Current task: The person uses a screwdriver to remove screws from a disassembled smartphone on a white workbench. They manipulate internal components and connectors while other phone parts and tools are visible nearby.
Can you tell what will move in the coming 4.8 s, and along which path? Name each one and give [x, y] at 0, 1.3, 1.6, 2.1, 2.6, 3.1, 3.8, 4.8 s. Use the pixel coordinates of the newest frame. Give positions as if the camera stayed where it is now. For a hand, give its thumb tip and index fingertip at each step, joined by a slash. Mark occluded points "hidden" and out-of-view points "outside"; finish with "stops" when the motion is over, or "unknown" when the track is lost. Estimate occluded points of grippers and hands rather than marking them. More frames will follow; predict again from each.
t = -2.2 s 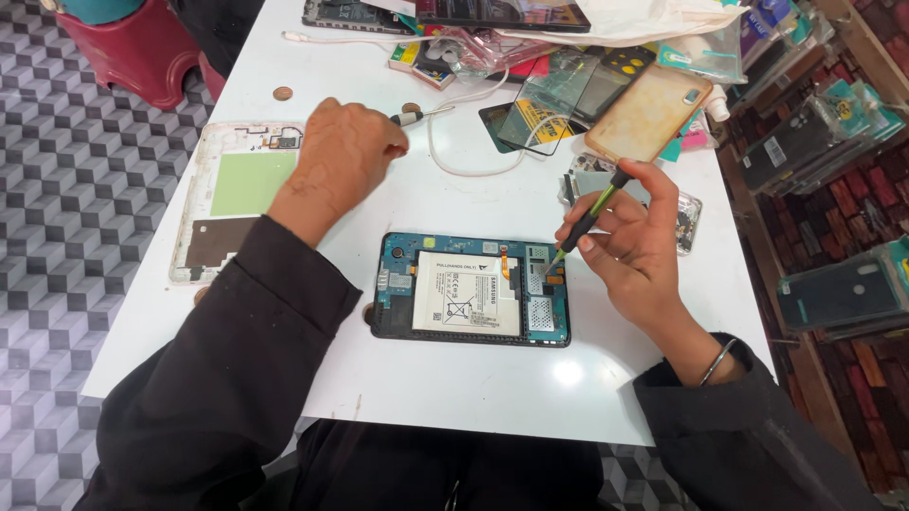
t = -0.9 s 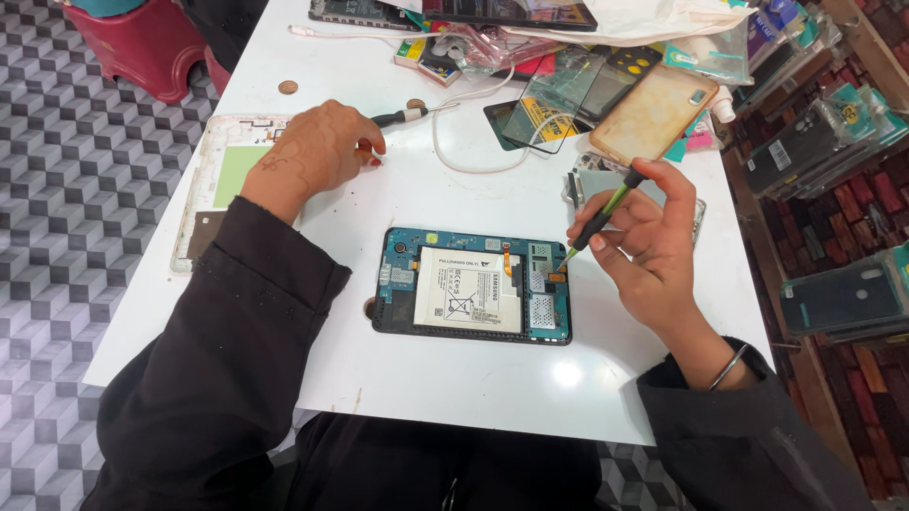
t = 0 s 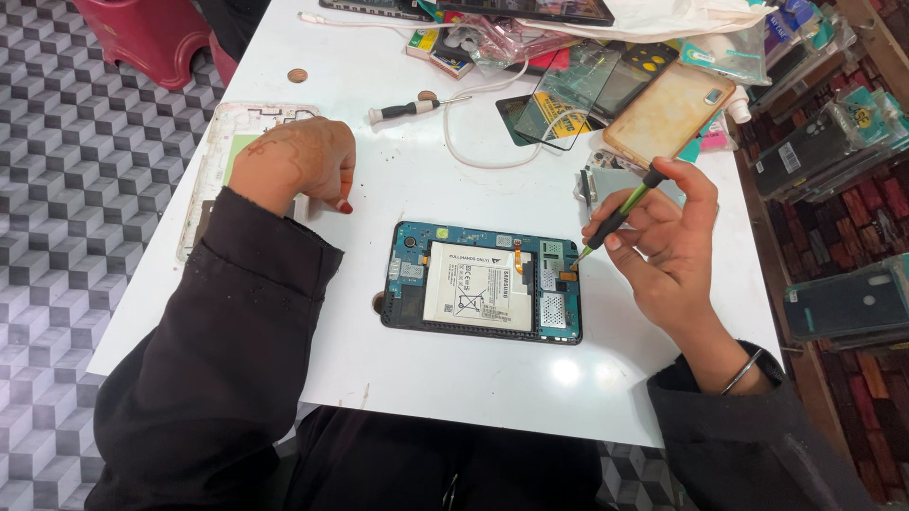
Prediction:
green and black screwdriver: [619, 214] [619, 216] [621, 216] [626, 215] [620, 230] [611, 238] [619, 225] [614, 223]
dark tablet with lit green screen: [525, 7] [525, 7] [525, 7] [525, 7] [525, 7] [525, 7] outside [576, 5]
left hand: [334, 213]/[331, 198] [336, 160]/[347, 164] [371, 152]/[375, 155] [422, 132]/[409, 132] [525, 353]/[567, 283] [531, 338]/[560, 273] outside [481, 45]/[483, 46]
right hand: [609, 239]/[660, 164] [611, 240]/[655, 166] [610, 239]/[657, 166] [616, 238]/[667, 163] [605, 254]/[658, 182] [596, 255]/[643, 194] [600, 241]/[642, 181] [597, 239]/[635, 173]

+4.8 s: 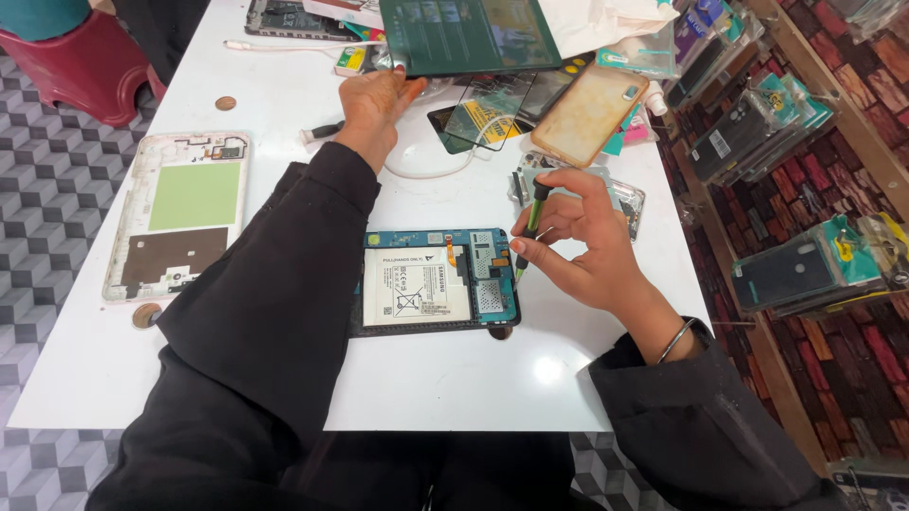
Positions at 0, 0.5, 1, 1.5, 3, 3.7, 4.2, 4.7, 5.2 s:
green and black screwdriver: [531, 227] [532, 226] [546, 220] [540, 230] [544, 211] [547, 210] [545, 210] [539, 205] [533, 204]
left hand: [404, 68]/[407, 69] [412, 79]/[407, 74] [474, 334]/[492, 256] [471, 330]/[493, 255] [485, 321]/[487, 245] [483, 321]/[486, 247] [487, 287]/[492, 254] [487, 286]/[503, 251] [526, 302]/[505, 250]
right hand: [518, 244]/[543, 179] [519, 244]/[543, 181] [540, 233]/[571, 182] [536, 244]/[567, 194] [537, 217]/[577, 183] [540, 217]/[581, 183] [536, 217]/[575, 180] [542, 215]/[569, 170] [527, 217]/[562, 168]

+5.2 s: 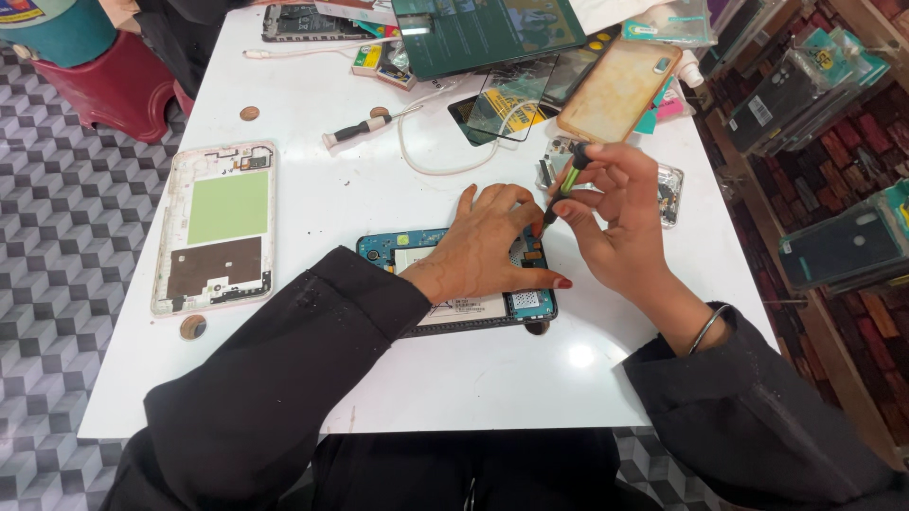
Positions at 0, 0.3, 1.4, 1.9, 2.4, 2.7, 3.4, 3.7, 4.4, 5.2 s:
green and black screwdriver: [562, 192] [561, 195] [598, 179] [605, 177] [601, 178] [599, 180] [596, 180] [592, 181] [583, 185] [582, 187]
left hand: [561, 292]/[535, 240] [571, 296]/[555, 181] [542, 251]/[539, 242] [528, 247]/[541, 233] [525, 249]/[536, 231] [534, 239]/[541, 223] [390, 157]/[378, 162] [339, 166]/[324, 162] [330, 162]/[336, 165] [324, 175]/[345, 175]
right hand: [557, 205]/[592, 153] [559, 210]/[585, 156] [597, 192]/[635, 138] [606, 184]/[648, 139] [603, 187]/[639, 140] [599, 188]/[637, 141] [601, 188]/[632, 139] [596, 187]/[626, 138] [588, 196]/[613, 140] [583, 197]/[609, 143]

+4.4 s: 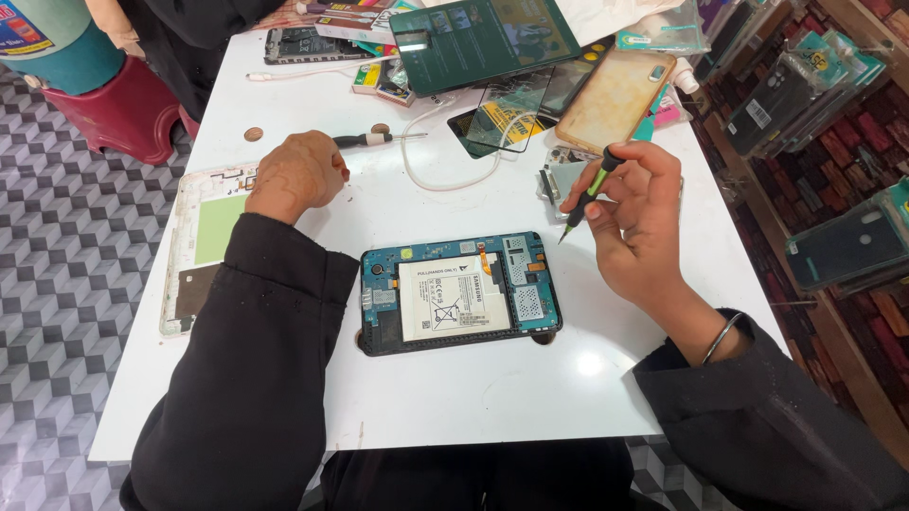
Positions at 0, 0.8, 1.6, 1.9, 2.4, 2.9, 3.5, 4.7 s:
green and black screwdriver: [587, 196] [585, 198] [586, 198] [585, 199] [585, 198] [585, 198] [573, 194] [587, 234]
left hand: [333, 180]/[339, 182] [327, 193]/[348, 192] [328, 198]/[342, 197] [331, 198]/[343, 196] [325, 195]/[341, 195] [324, 193]/[340, 192] [387, 166]/[394, 159] [539, 319]/[527, 257]
right hand: [592, 206]/[615, 151] [587, 208]/[612, 154] [589, 208]/[612, 154] [588, 208]/[611, 153] [588, 208]/[612, 152] [586, 208]/[610, 154] [565, 219]/[590, 152] [585, 256]/[620, 198]

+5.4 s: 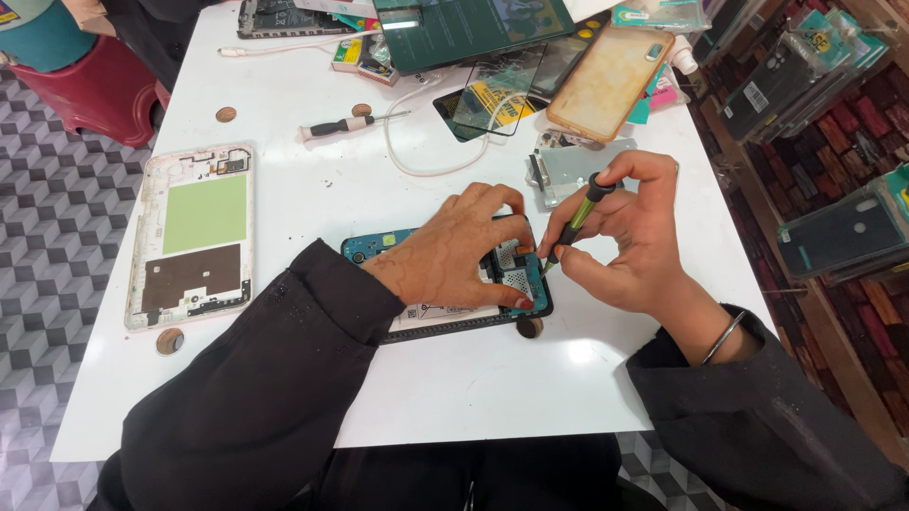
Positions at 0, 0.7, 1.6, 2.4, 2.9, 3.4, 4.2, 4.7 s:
green and black screwdriver: [575, 223] [574, 224] [563, 228] [556, 230] [547, 239] [545, 240] [583, 191] [637, 151]
left hand: [524, 314]/[524, 254] [519, 311]/[528, 283] [521, 313]/[529, 281] [534, 336]/[527, 282] [535, 326]/[534, 276] [535, 328]/[530, 280] [539, 335]/[535, 285] [550, 363]/[536, 351]
right hand: [572, 247]/[606, 187] [568, 246]/[605, 188] [554, 251]/[590, 197] [557, 243]/[573, 192] [548, 255]/[562, 207] [544, 255]/[557, 207] [578, 203]/[626, 144] [635, 157]/[716, 113]

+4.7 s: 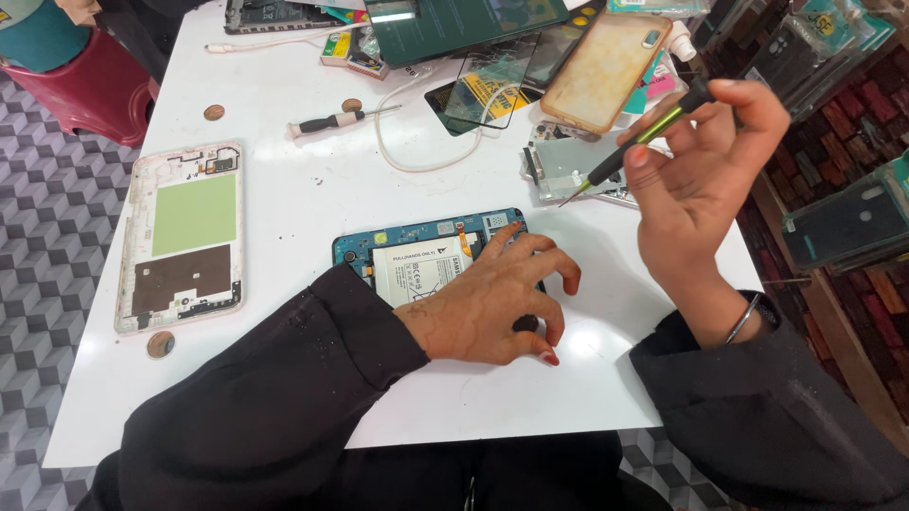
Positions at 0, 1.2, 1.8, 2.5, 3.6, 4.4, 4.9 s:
green and black screwdriver: [635, 143] [542, 194] [512, 205] [549, 211] [420, 220] [422, 225] [389, 229]
opened phone with blue circuit board and white battery: [438, 274] [438, 274] [438, 274] [514, 282] [509, 288] [507, 290] [482, 291]
left hand: [548, 360]/[533, 349] [306, 160]/[302, 162] [304, 159]/[302, 160] [410, 258]/[408, 230] [412, 270]/[404, 241] [416, 272]/[410, 251] [386, 279]/[388, 250]
right hand: [633, 149]/[716, 103] [539, 207]/[578, 154] [508, 237]/[516, 168] [560, 239]/[536, 180] [411, 246]/[436, 181] [414, 250]/[438, 187] [383, 253]/[405, 190]

